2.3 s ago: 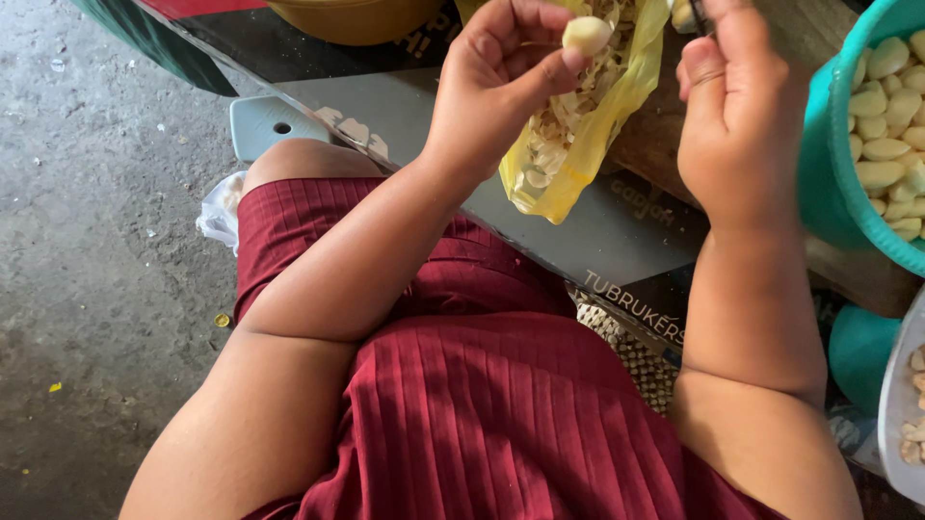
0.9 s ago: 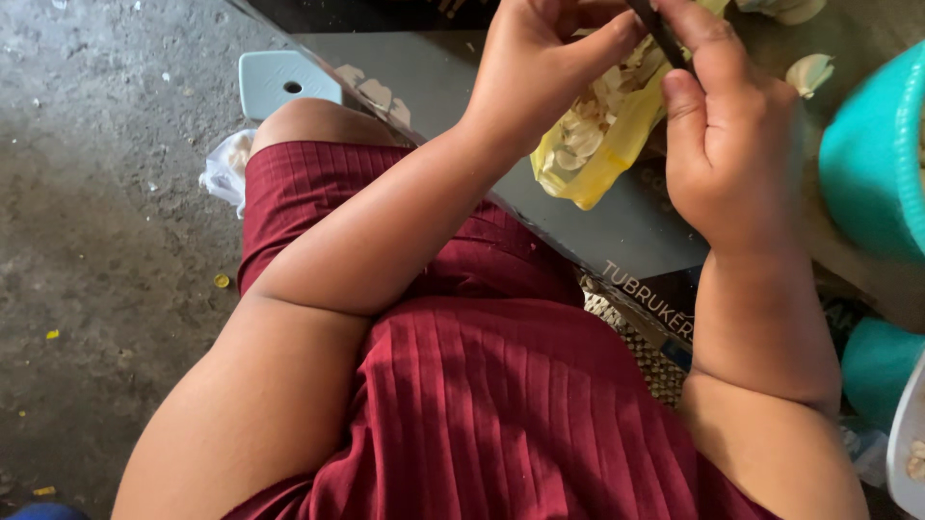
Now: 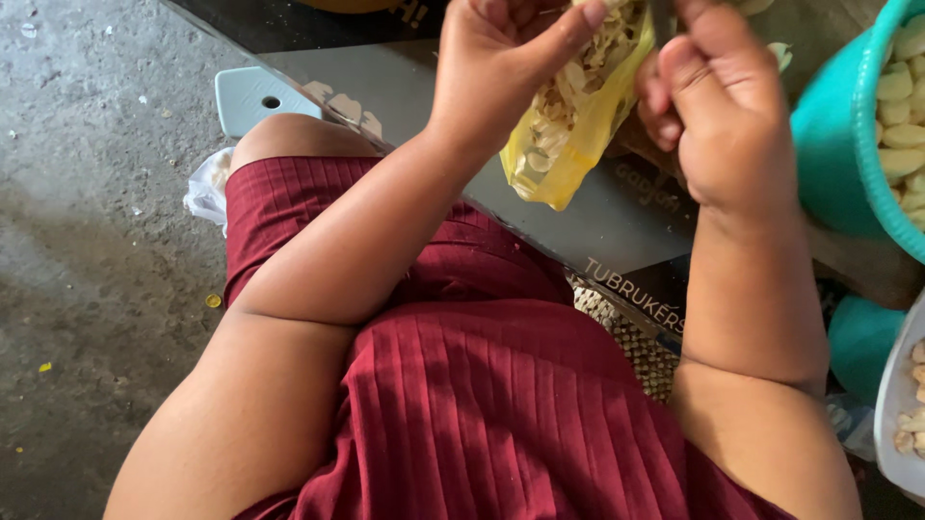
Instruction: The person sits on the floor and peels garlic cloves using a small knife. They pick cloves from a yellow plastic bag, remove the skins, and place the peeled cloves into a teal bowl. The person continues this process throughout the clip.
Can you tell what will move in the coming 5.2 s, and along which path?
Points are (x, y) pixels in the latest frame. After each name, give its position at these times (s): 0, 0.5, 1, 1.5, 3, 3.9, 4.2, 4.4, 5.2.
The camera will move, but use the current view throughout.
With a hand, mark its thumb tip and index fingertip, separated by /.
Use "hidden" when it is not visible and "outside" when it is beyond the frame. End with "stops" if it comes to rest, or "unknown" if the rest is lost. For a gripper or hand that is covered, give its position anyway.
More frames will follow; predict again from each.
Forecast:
small knife: (662, 20) (668, 13) (585, 41) (587, 44) hidden (636, 32) (611, 41) (617, 35) (620, 35)
pale peeled garlic clove: (593, 4) (586, 10) (595, 21) (600, 27) (595, 22) (599, 24) (604, 21) (601, 21) (590, 22)
left hand: (594, 8)/(589, 1) (583, 26)/(573, 5) (580, 48)/(566, 10) (585, 57)/(582, 16) (592, 30)/outside (591, 28)/(582, 15) (586, 34)/(578, 17) (593, 32)/(580, 15) (590, 38)/(574, 6)
right hand: (678, 45)/outside (674, 42)/outside (619, 87)/(620, 19) (627, 86)/(625, 15) (681, 31)/outside (654, 54)/(639, 14) (643, 75)/(636, 21) (644, 68)/(623, 14) (652, 68)/(640, 21)

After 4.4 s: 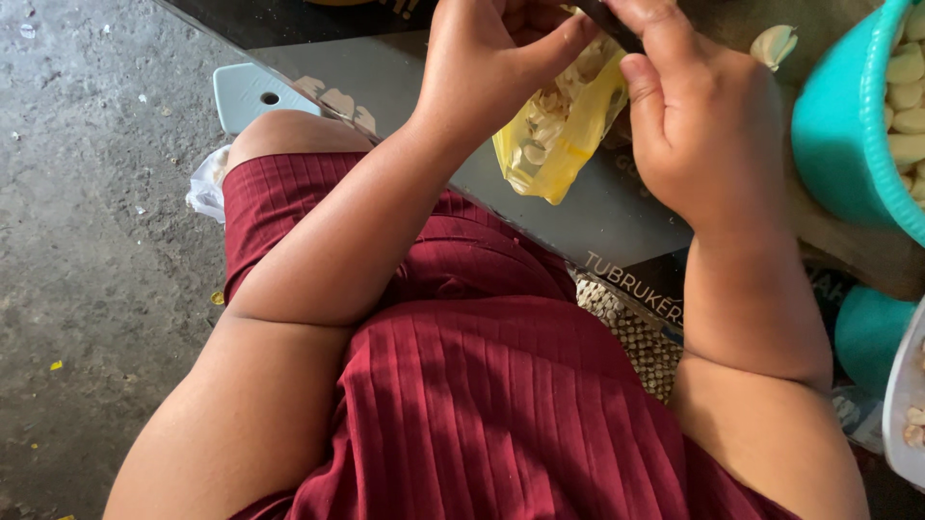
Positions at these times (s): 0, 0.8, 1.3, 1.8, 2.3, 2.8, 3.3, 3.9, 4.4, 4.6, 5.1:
small knife: (610, 23) (613, 23) (617, 24) (617, 25) (612, 21) (601, 26) (641, 20) (626, 24) (640, 19) (624, 25) (636, 19)
left hand: (587, 20)/(574, 3) (584, 26)/outside (583, 26)/outside (583, 23)/outside (584, 20)/outside (576, 15)/(562, 25) (583, 28)/outside (589, 25)/outside (581, 29)/outside (583, 23)/outside (589, 18)/outside
right hand: (639, 57)/(615, 1) (647, 57)/(634, 8) (644, 53)/(640, 1) (627, 59)/outside (631, 53)/outside (631, 65)/outside (651, 32)/outside (635, 48)/(621, 7) (660, 42)/(632, 7) (637, 52)/(622, 16) (647, 42)/(624, 3)

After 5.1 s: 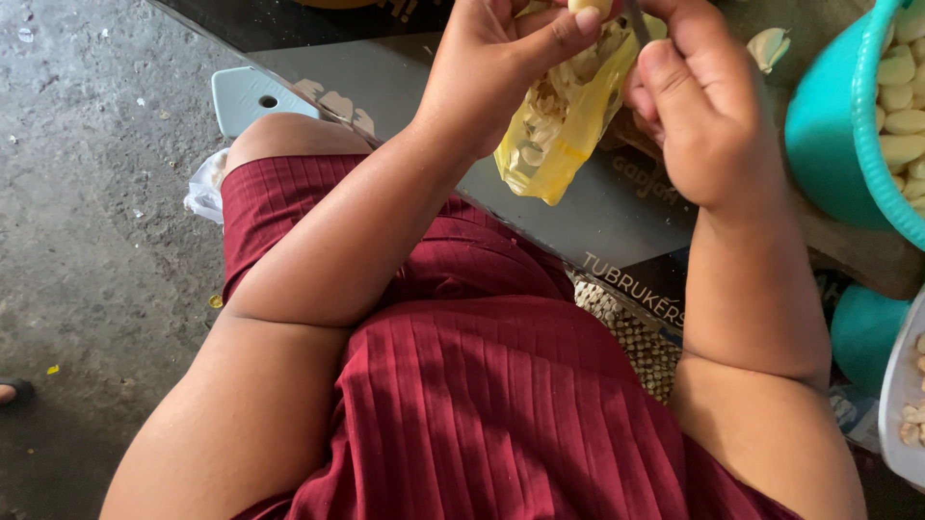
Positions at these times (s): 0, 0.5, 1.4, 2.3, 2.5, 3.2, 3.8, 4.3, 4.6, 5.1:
small knife: (636, 22) (626, 28) (632, 30) (672, 18) (667, 22) (623, 16) (593, 13) outside outside outside
pale peeled garlic clove: (590, 7) (590, 10) (587, 20) (590, 33) (583, 47) (574, 31) (576, 17) (597, 22) (636, 40) hidden
left hand: (589, 20)/outside (591, 26)/(580, 10) (577, 31)/outside (569, 35)/(571, 16) (562, 54)/(547, 37) (562, 42)/outside (559, 28)/outside (579, 34)/outside (614, 49)/outside (738, 72)/(804, 34)
right hand: (647, 44)/(624, 5) (638, 49)/(616, 4) (650, 55)/(623, 14) (674, 40)/outside (677, 37)/outside (661, 52)/outside (626, 70)/(606, 19) (656, 40)/outside (627, 50)/(654, 36) outside

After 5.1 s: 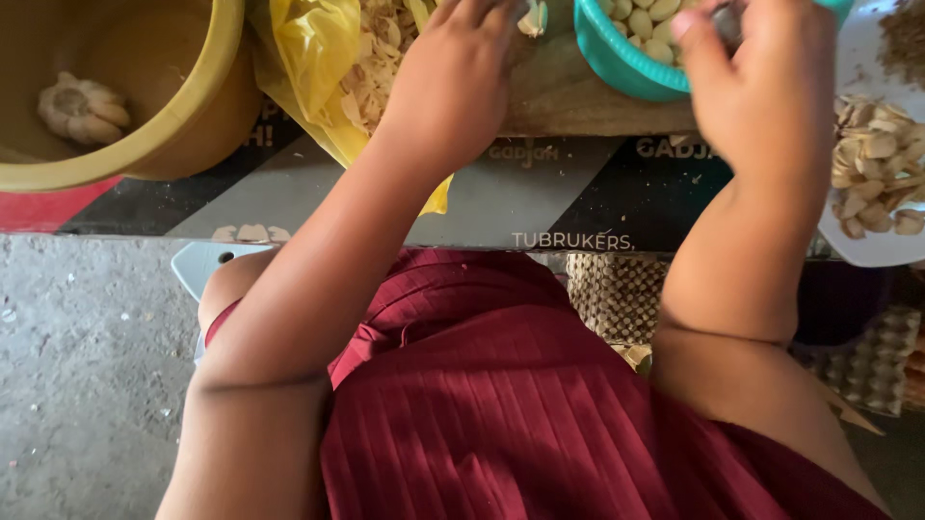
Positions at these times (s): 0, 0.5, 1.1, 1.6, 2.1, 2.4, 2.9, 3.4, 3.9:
small knife: (723, 20) (607, 34) (401, 49) (408, 59) (405, 73) (348, 102) (344, 115) (362, 110) (371, 112)
unpeeled garlic clove: (532, 17) (540, 25) (401, 84) (393, 106) (391, 113) (361, 106) (366, 92) (379, 94) (385, 96)
left hand: (496, 62)/(517, 12) (537, 39)/(527, 6) (393, 90)/(375, 88) (359, 133)/(364, 120) (393, 115)/(425, 104) (369, 111)/(382, 97) (377, 113)/(367, 92) (388, 117)/(359, 88) (383, 123)/(357, 101)
right hand: (694, 27)/(711, 17) (589, 79)/outside (405, 101)/(409, 85) (403, 113)/(405, 101) (394, 119)/(383, 93) (419, 119)/(364, 81) (424, 127)/(372, 94) (420, 126)/(394, 93) (412, 129)/(390, 98)

